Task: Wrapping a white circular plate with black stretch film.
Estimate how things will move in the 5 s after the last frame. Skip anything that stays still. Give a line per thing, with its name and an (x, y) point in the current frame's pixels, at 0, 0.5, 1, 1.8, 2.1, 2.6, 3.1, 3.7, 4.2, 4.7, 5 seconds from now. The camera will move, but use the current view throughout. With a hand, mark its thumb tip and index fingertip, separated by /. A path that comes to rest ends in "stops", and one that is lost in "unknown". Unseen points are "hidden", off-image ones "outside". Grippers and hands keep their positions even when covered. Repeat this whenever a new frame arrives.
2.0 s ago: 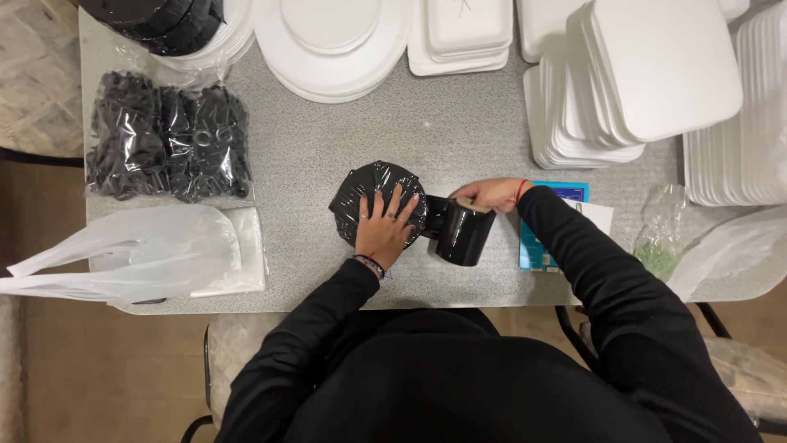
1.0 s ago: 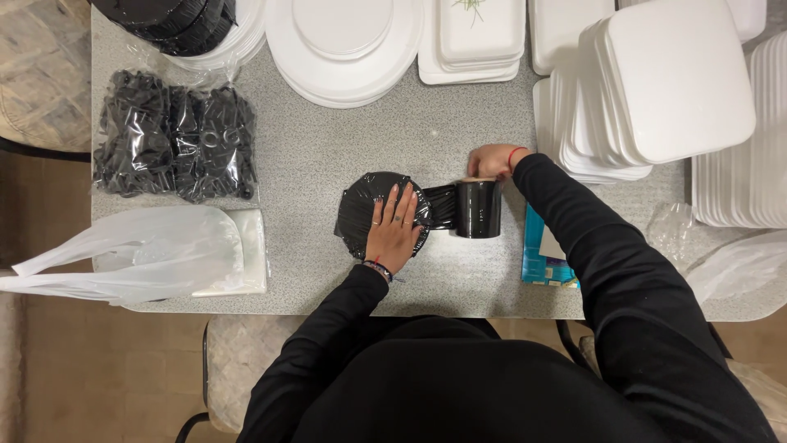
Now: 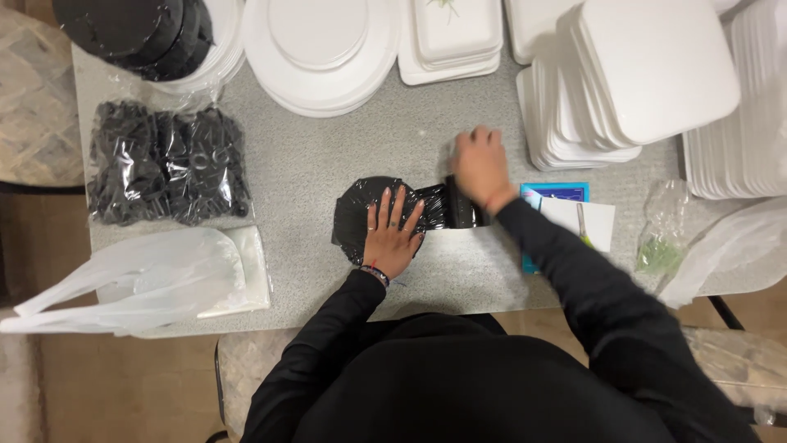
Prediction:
roll of black stretch film: (465, 201) (488, 197) (512, 188) (526, 186) (526, 184) (534, 186) (527, 184) stops
scissors with yellow-green handles: (583, 231) (583, 231) (583, 231) (583, 231) (583, 231) (583, 231) (589, 224) (586, 224) (519, 262) (505, 247) (501, 244)
left hand: (421, 236)/(422, 203) (421, 237)/(419, 202) (418, 237)/(414, 201) (416, 233)/(411, 198) (420, 228)/(413, 195) (510, 188)/(533, 166) (500, 174)/(532, 175) stops
right hand: (452, 161)/(460, 145) (476, 210)/(488, 181) (511, 200)/(531, 177) (532, 197)/(552, 176) (529, 200)/(551, 175) (526, 203)/(552, 176) (589, 231)/(604, 229) (590, 245)/(601, 245) (524, 278)/(516, 278) (503, 251)/(508, 271) (498, 249)/(504, 269)

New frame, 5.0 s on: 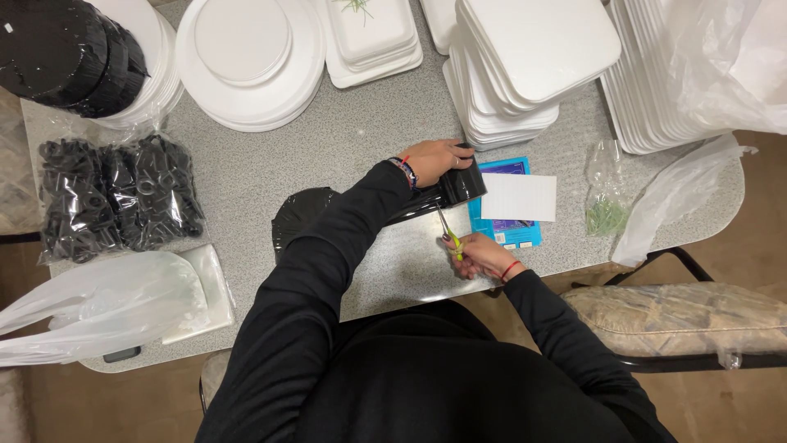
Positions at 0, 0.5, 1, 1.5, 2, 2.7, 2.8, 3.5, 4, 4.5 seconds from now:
left hand: (436, 167)/(469, 163) (436, 168)/(470, 164) (434, 173)/(470, 165) (432, 174)/(470, 166) (430, 181)/(473, 165) (417, 208)/(475, 161) (417, 208)/(475, 162) (417, 197)/(474, 164) stops

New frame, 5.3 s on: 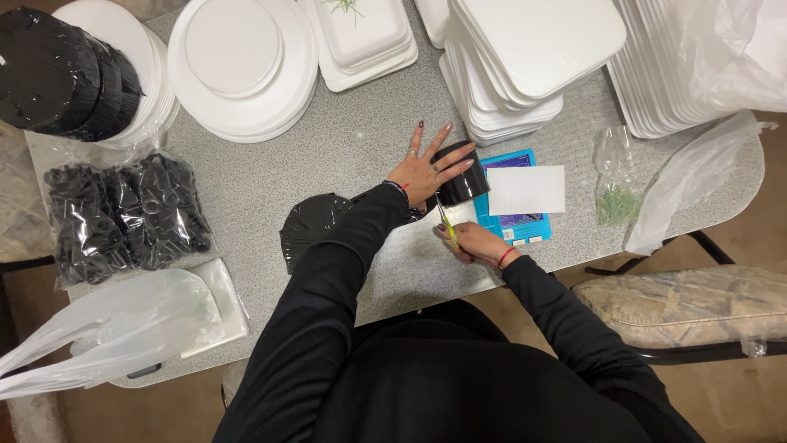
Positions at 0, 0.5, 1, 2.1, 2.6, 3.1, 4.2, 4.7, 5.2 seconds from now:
roll of black stretch film: (460, 172) (462, 174) (462, 174) (473, 178) (476, 177) (474, 177) (467, 172) stops
scissors with yellow-green handles: (446, 224) (444, 217) (444, 214) (449, 214) (448, 210) (450, 217) (458, 204) (463, 207) (466, 207)
left hand: (420, 192)/(474, 160) (420, 194)/(475, 162) (419, 208)/(474, 162) (458, 164)/(491, 163) (456, 167)/(492, 163) (448, 171)/(490, 163) (438, 182)/(428, 162) (435, 184)/(436, 168) (432, 187)/(429, 185)
right hand: (438, 228)/(455, 249) (436, 224)/(450, 241) (435, 221)/(451, 238) (441, 216)/(459, 237) (438, 211)/(461, 225) (443, 215)/(455, 230) (456, 205)/(455, 232) (467, 220)/(466, 238) (460, 207)/(471, 239)

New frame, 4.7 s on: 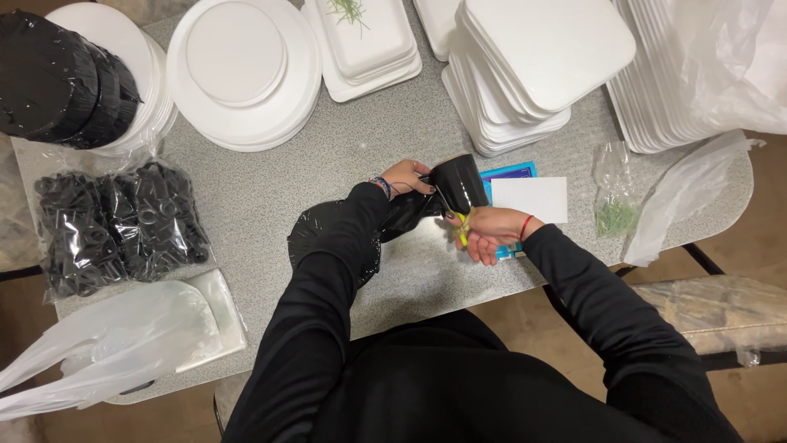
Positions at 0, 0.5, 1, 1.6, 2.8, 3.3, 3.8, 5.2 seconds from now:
scissors with yellow-green handles: (459, 217) (461, 217) (456, 212) (446, 210) (440, 208) (441, 209) (439, 207) (431, 203)
left hand: (430, 192)/(430, 176) (427, 195)/(423, 193) (427, 196)/(420, 195) (426, 194)/(424, 194) (421, 198)/(423, 196) (418, 198)/(421, 197) (419, 200)/(419, 198) (411, 208)/(394, 197)
right hand: (462, 229)/(461, 247) (456, 217)/(467, 249) (454, 216)/(470, 241) (447, 215)/(460, 231) (444, 210)/(450, 230) (445, 217)/(451, 230) (443, 210)/(451, 228) (437, 207)/(438, 226)

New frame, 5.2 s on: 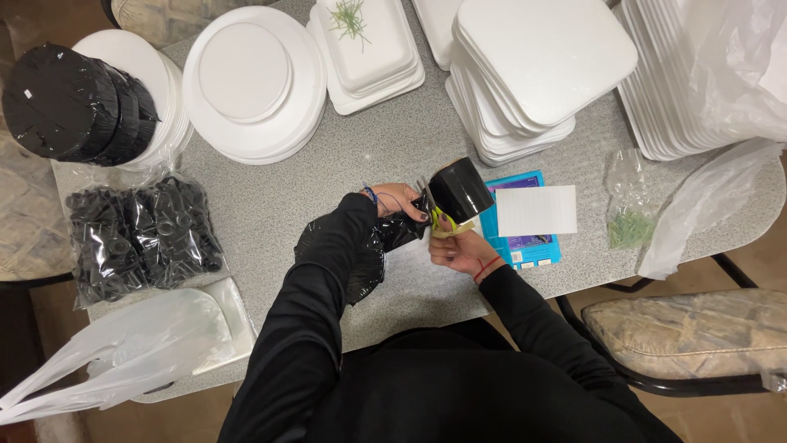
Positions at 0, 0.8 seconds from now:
left hand: (420, 216)/(403, 206) (421, 224)/(420, 223)

